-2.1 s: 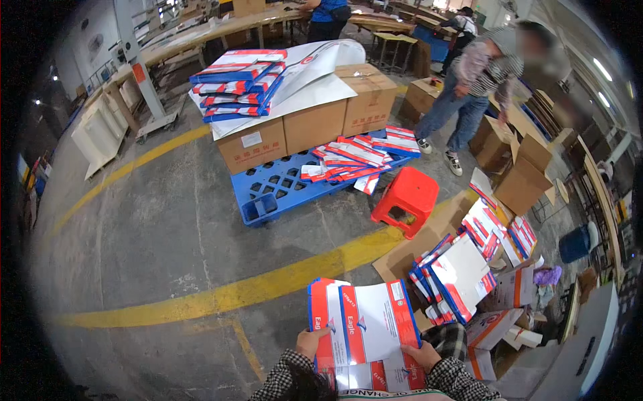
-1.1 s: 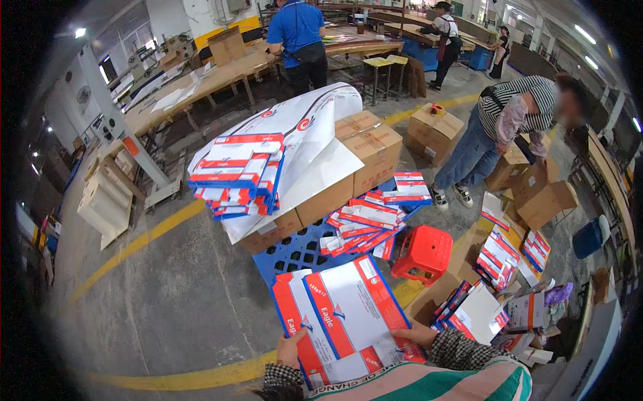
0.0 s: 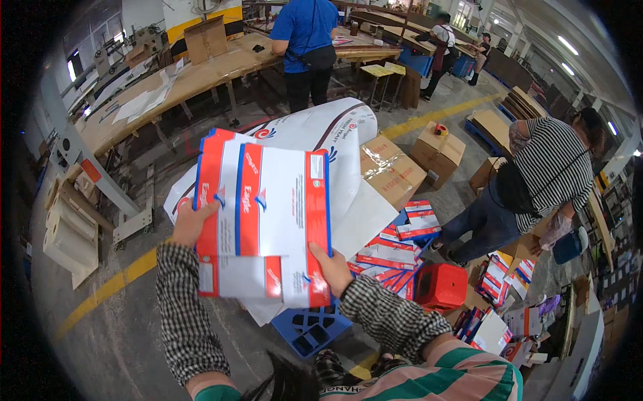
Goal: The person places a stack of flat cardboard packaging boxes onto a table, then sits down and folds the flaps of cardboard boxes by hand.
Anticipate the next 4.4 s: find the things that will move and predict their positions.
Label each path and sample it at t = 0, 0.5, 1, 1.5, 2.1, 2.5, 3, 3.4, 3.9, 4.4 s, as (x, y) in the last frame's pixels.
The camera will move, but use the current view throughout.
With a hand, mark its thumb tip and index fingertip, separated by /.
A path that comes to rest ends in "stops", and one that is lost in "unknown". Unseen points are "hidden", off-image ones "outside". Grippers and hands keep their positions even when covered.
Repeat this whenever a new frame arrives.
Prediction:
stack of flat red, white and blue Eagle cartons: (264, 221) (256, 224) stops
left hand: (214, 202)/(214, 202) (199, 261)/(195, 259) (187, 293)/(188, 291) (237, 295)/(235, 291) (489, 393)/outside (503, 394)/(488, 400) (510, 369)/(504, 371) (502, 364)/(496, 367) (502, 348)/(496, 348) (499, 341)/(493, 340)
right hand: (313, 246)/(312, 249) (295, 236)/(300, 246) (285, 238)/(290, 251) (336, 342)/(343, 339) (499, 394)/(487, 397) (505, 389)/(495, 392) (516, 353)/(504, 359) (498, 349)/(488, 355) (490, 361)/(484, 365) unknown

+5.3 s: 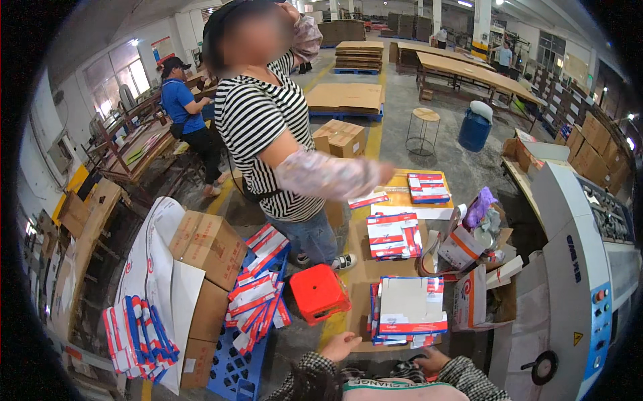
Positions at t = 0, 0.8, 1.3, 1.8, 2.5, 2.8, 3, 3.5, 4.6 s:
left hand: (361, 338)/(352, 335) (384, 337)/(374, 338) (420, 357)/(412, 357) (421, 364)/(415, 363) (414, 383)/(404, 386) (397, 397)/(378, 398) stops
right hand: (415, 361)/(421, 354) (437, 342)/(437, 344) (454, 352)/(456, 355) (452, 353)/(455, 356) (451, 372)/(441, 380) (465, 352)/(474, 347) (451, 369)/(456, 356) stops

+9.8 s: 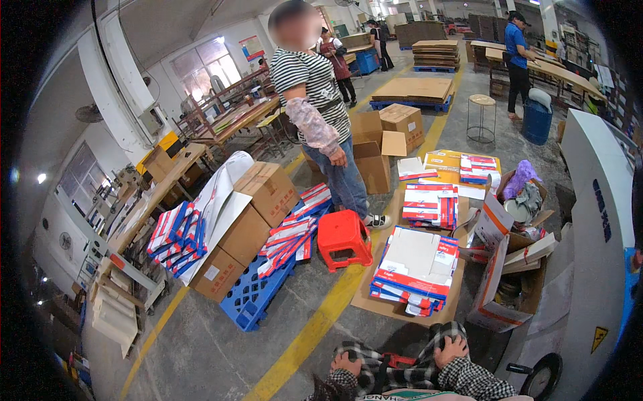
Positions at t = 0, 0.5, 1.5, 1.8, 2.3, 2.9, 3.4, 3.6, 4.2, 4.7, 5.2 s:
right hand: (439, 349)/(447, 339) (438, 348)/(447, 338) (443, 347)/(453, 334) (436, 347)/(445, 334) (436, 348)/(445, 336) (442, 347)/(450, 335) (452, 344)/(460, 332) (442, 346)/(451, 333) (463, 341)/(475, 329) (444, 300)/(448, 298) (443, 299)/(451, 307)

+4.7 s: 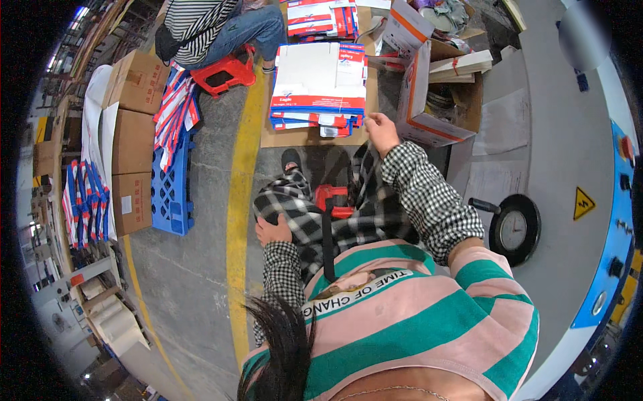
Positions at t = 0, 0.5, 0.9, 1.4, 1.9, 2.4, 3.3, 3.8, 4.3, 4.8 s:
stack of notched flat Eagle carton blanks: (320, 77) (321, 82) (321, 82) (301, 72) (296, 96) (344, 177) (347, 201) (351, 196) (347, 209) (344, 200)
left hand: (281, 216)/(257, 219) (286, 210)/(258, 211) (286, 208)/(258, 208) (289, 207)/(260, 205) (298, 149)/(289, 113) (308, 191)/(310, 166) (324, 181)/(304, 165) (321, 175)/(305, 162) (316, 180)/(296, 154) (313, 167)/(297, 148)
right hand: (366, 116)/(370, 113) (364, 114)/(377, 122) (357, 103)/(365, 114) (363, 75)/(354, 78) (408, 93)/(386, 96) (334, 152)/(344, 135) (337, 180)/(337, 168) (333, 156)/(337, 141) (306, 168)/(305, 159) (302, 162)/(301, 154)

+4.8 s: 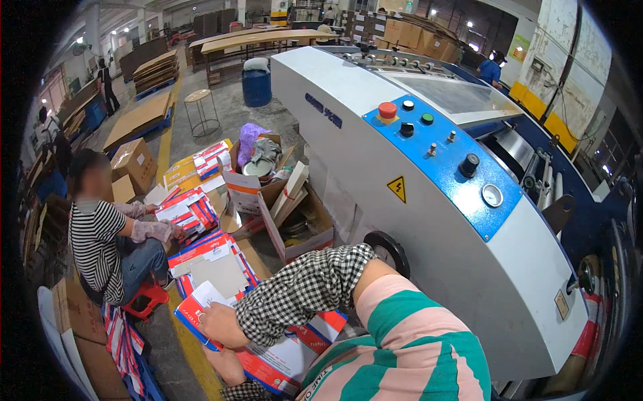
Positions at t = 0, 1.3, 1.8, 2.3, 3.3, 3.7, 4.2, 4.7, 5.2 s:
stack of notched flat Eagle carton blanks: (271, 346) (272, 338) (265, 333) (261, 343) (298, 343) (303, 338) (298, 342) stops
left hand: (227, 335)/(211, 330) (234, 333)/(215, 323) (234, 339)/(216, 331) (241, 339)/(226, 331) (292, 374)/(297, 365) outside/(290, 400) (272, 393)/(266, 395) (275, 378)/(254, 370) (274, 377)/(257, 367)
right hand: (219, 336)/(215, 332) (182, 303)/(181, 297) (210, 256)/(208, 262) (245, 333)/(237, 331) (287, 367)/(279, 354) (281, 381)/(276, 361) (242, 325)/(243, 326) (264, 307)/(267, 284) (269, 308)/(267, 283)

